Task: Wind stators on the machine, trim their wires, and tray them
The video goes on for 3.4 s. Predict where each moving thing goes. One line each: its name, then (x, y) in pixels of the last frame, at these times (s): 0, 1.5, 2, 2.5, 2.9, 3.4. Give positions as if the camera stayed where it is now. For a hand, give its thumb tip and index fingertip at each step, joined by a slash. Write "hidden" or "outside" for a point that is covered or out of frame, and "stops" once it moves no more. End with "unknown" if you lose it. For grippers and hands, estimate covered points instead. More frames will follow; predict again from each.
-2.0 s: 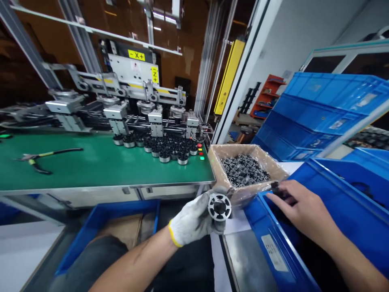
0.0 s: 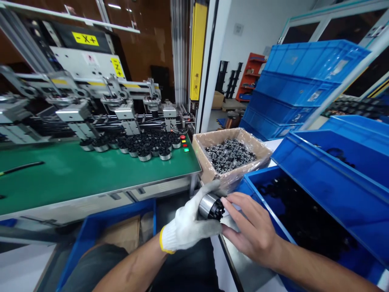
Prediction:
steel stator core: (208, 206) hidden hidden (201, 197) (216, 209) (210, 208)
black plastic stator end cap: (217, 210) hidden (247, 228) (208, 200) (208, 208) (202, 206)
black plastic stator end cap: hidden hidden hidden (255, 197) (225, 211) (220, 212)
left hand: (219, 226)/(214, 184) (244, 228)/(244, 227) (248, 237)/(248, 226) (206, 211)/(210, 182) (229, 237)/(221, 194) (228, 238)/(218, 194)

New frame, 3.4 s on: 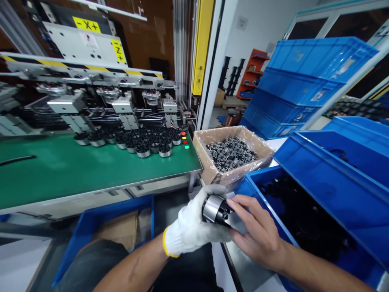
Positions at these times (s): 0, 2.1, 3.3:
steel stator core: (212, 208) (238, 219) (230, 216)
black plastic stator end cap: (204, 206) hidden (228, 226)
black plastic stator end cap: (223, 213) (235, 218) (232, 204)
left hand: (232, 241)/(221, 194) (244, 233)/(238, 207) (234, 236)/(230, 192)
right hand: (234, 218)/(227, 202) (251, 209)/(247, 205) (238, 218)/(237, 203)

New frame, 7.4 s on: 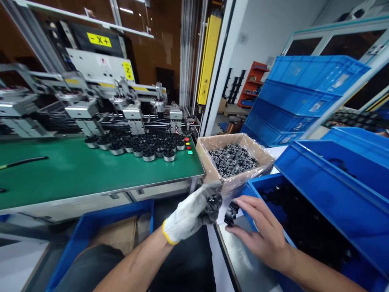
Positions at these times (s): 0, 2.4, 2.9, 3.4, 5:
steel stator core: (213, 203) hidden (233, 219) (203, 203) (215, 214)
black plastic stator end cap: (232, 213) hidden (235, 221) (212, 205) (207, 212)
black plastic stator end cap: hidden hidden hidden (254, 200) (225, 219)
left hand: (207, 198)/(218, 185) (253, 255)/(252, 237) (235, 238)/(242, 207) (210, 224)/(215, 190) (226, 235)/(224, 199)

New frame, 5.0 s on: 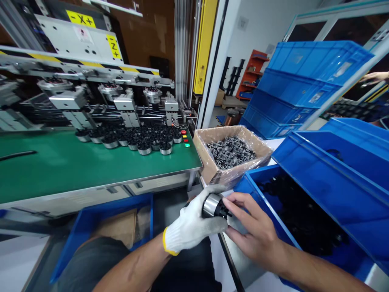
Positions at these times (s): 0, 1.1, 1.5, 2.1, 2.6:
steel stator core: (211, 205) (228, 197) (234, 193) (226, 215) (228, 215)
black plastic stator end cap: (204, 204) hidden hidden (224, 225) (226, 224)
black plastic stator end cap: (222, 210) (227, 199) (229, 195) (229, 204) (231, 203)
right hand: (229, 217)/(221, 203) (251, 202)/(249, 183) (249, 202)/(246, 183) (233, 218)/(232, 203) (233, 214)/(235, 195)

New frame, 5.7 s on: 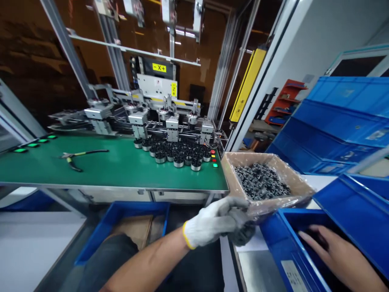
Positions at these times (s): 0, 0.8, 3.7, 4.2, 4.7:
steel stator core: (241, 229) (236, 233) hidden (242, 240) (235, 224)
left hand: (243, 228)/(248, 209) (230, 228)/(243, 217) (276, 283)/(281, 284) (246, 279)/(250, 221) (226, 219)/(240, 204)
right hand: (303, 230)/(305, 227) (246, 252)/(252, 234) unknown

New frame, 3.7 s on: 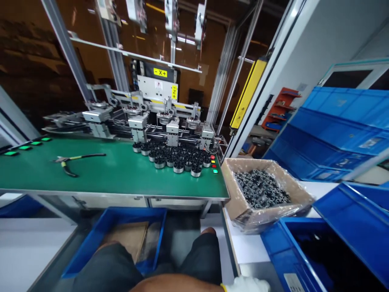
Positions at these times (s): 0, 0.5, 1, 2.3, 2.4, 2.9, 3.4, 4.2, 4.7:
steel stator core: hidden (247, 253) (240, 236) (240, 247) (238, 245) (247, 256) (245, 262) stops
black plastic stator end cap: hidden (249, 256) hidden (233, 243) (230, 239) (239, 249) (237, 255) (237, 254) hidden
black plastic stator end cap: hidden hidden (365, 242) (254, 259) (250, 255) (258, 269) (255, 276) (257, 271) (253, 270)
left hand: outside outside/(254, 232) (232, 231)/(244, 214) (254, 281)/(252, 229) (249, 276)/(249, 224) (250, 283)/(250, 226) (247, 288)/(254, 236) (253, 290)/(255, 241) (243, 290)/(249, 247)

